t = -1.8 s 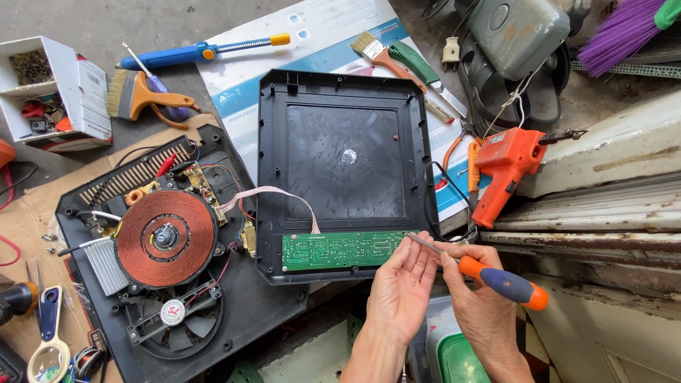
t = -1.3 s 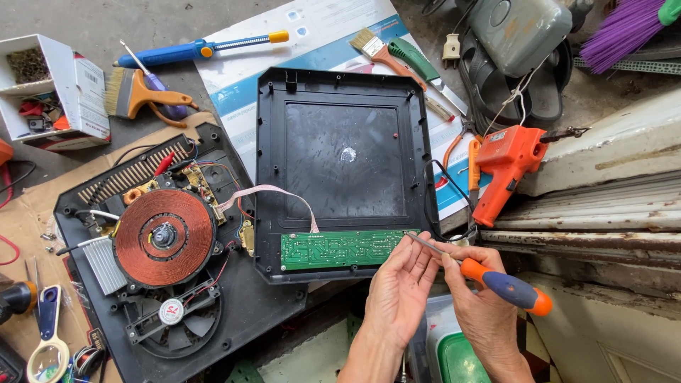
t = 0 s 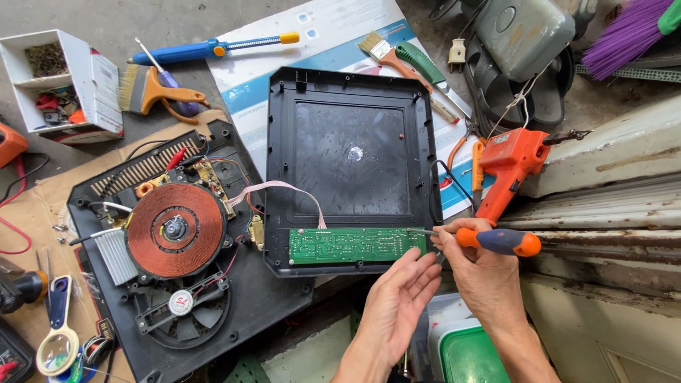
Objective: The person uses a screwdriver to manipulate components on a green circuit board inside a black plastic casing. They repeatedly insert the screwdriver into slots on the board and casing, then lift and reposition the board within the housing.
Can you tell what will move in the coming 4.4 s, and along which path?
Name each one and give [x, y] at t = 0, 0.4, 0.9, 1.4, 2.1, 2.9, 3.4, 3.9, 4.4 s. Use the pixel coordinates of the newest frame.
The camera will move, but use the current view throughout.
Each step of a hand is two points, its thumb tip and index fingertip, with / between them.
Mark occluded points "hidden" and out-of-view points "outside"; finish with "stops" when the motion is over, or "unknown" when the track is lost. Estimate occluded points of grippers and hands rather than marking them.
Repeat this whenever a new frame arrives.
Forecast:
orange and blue screwdriver: [484, 239] [460, 222] [463, 205] [464, 222] [461, 226] [457, 228] [457, 235] [465, 232] [459, 246]
left hand: [416, 264]/[417, 250] [430, 247]/[418, 202] [479, 228]/[457, 204] [419, 258]/[414, 194] outside/[190, 338] outside/[184, 351] outside/[185, 351] outside/[182, 362] outside/[185, 356]
right hand: [441, 235]/[445, 233] [434, 229]/[436, 227] [511, 218]/[498, 212] [472, 209]/[464, 189] [475, 221]/[462, 203] [452, 209]/[474, 212] [463, 234]/[469, 214] [460, 215]/[484, 219] [455, 246]/[472, 238]

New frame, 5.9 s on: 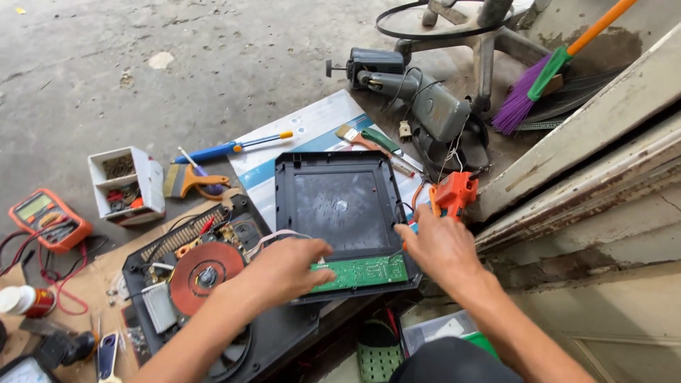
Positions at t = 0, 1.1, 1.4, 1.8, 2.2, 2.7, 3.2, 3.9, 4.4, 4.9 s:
orange and blue screwdriver: [415, 227] [430, 250] [462, 254] [501, 300] [494, 324] [490, 324] [481, 330] [428, 316] [411, 306] [409, 304]
small metal screw: [375, 191] hidden hidden [342, 266] [350, 302] [348, 307] [348, 311] [357, 295] [342, 293] hidden
left hand: [332, 275]/[330, 255] [372, 192]/[371, 194] [360, 199]/[362, 201] [338, 274]/[336, 265] [344, 306]/[349, 291] [343, 313]/[349, 297] [349, 315]/[351, 299] [353, 298]/[359, 294] [360, 304]/[346, 289] [375, 318]/[348, 288]
right hand: [401, 229]/[418, 229] [411, 249]/[418, 244] [451, 251]/[456, 248] [504, 296]/[502, 290] [501, 320]/[499, 314] [497, 320]/[494, 314] [482, 335]/[485, 327] [420, 318]/[424, 316] [404, 310]/[405, 306] [399, 307]/[401, 302]

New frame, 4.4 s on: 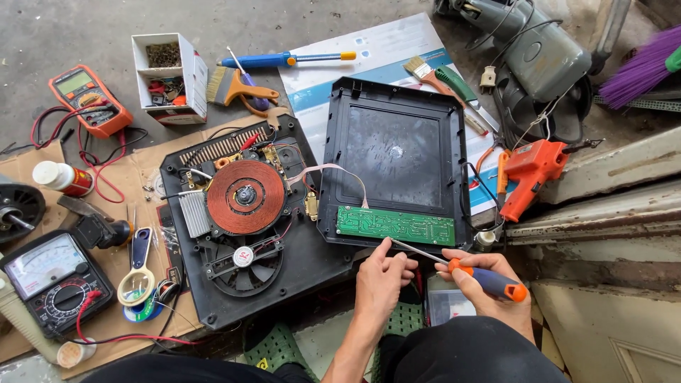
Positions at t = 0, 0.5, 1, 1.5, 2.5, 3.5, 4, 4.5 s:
orange and blue screwdriver: [464, 270] [462, 268] [454, 256] [450, 245] [443, 226] [422, 228] [425, 234] [435, 236]
left hand: [402, 255]/[385, 236] [407, 271]/[386, 235] [403, 274]/[385, 232] [385, 276]/[384, 231] [416, 237]/[415, 230] [368, 269]/[364, 255] [381, 241]/[386, 248] [380, 239]/[386, 247]
right hand: [455, 272]/[457, 269] [450, 268]/[453, 263] [442, 255]/[445, 252] [430, 244]/[434, 238] [420, 227]/[427, 218] [416, 227]/[435, 215] [434, 246]/[434, 234] [438, 246]/[449, 233]

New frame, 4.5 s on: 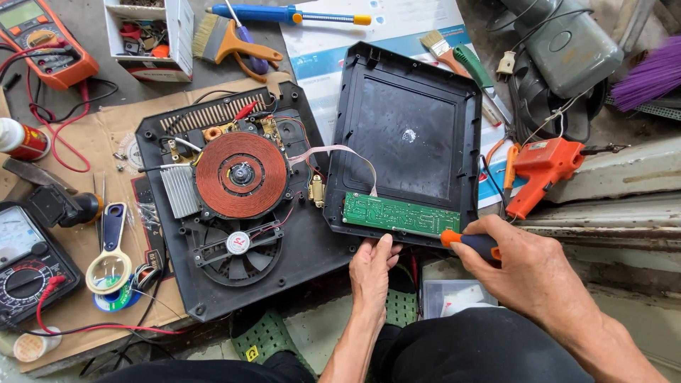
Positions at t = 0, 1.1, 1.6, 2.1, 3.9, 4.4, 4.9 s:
black plastic casing cover: [405, 149] [408, 151] [408, 151] [409, 153] [422, 169] [422, 169] [424, 154]
left hand: [387, 236]/[391, 243] [389, 236]/[393, 240] [388, 237]/[393, 239] [390, 237]/[393, 238] [369, 251]/[371, 250] [363, 214]/[365, 199] [374, 173]/[374, 187]

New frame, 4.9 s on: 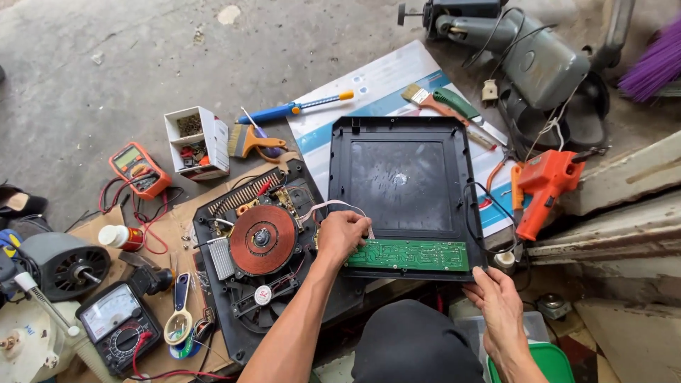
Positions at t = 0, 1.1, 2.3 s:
left hand: [368, 220]/[369, 232] [367, 234]/[368, 230] [368, 237]/[368, 235]
right hand: [478, 269]/[486, 268] [466, 268]/[465, 262] [463, 268]/[464, 265]

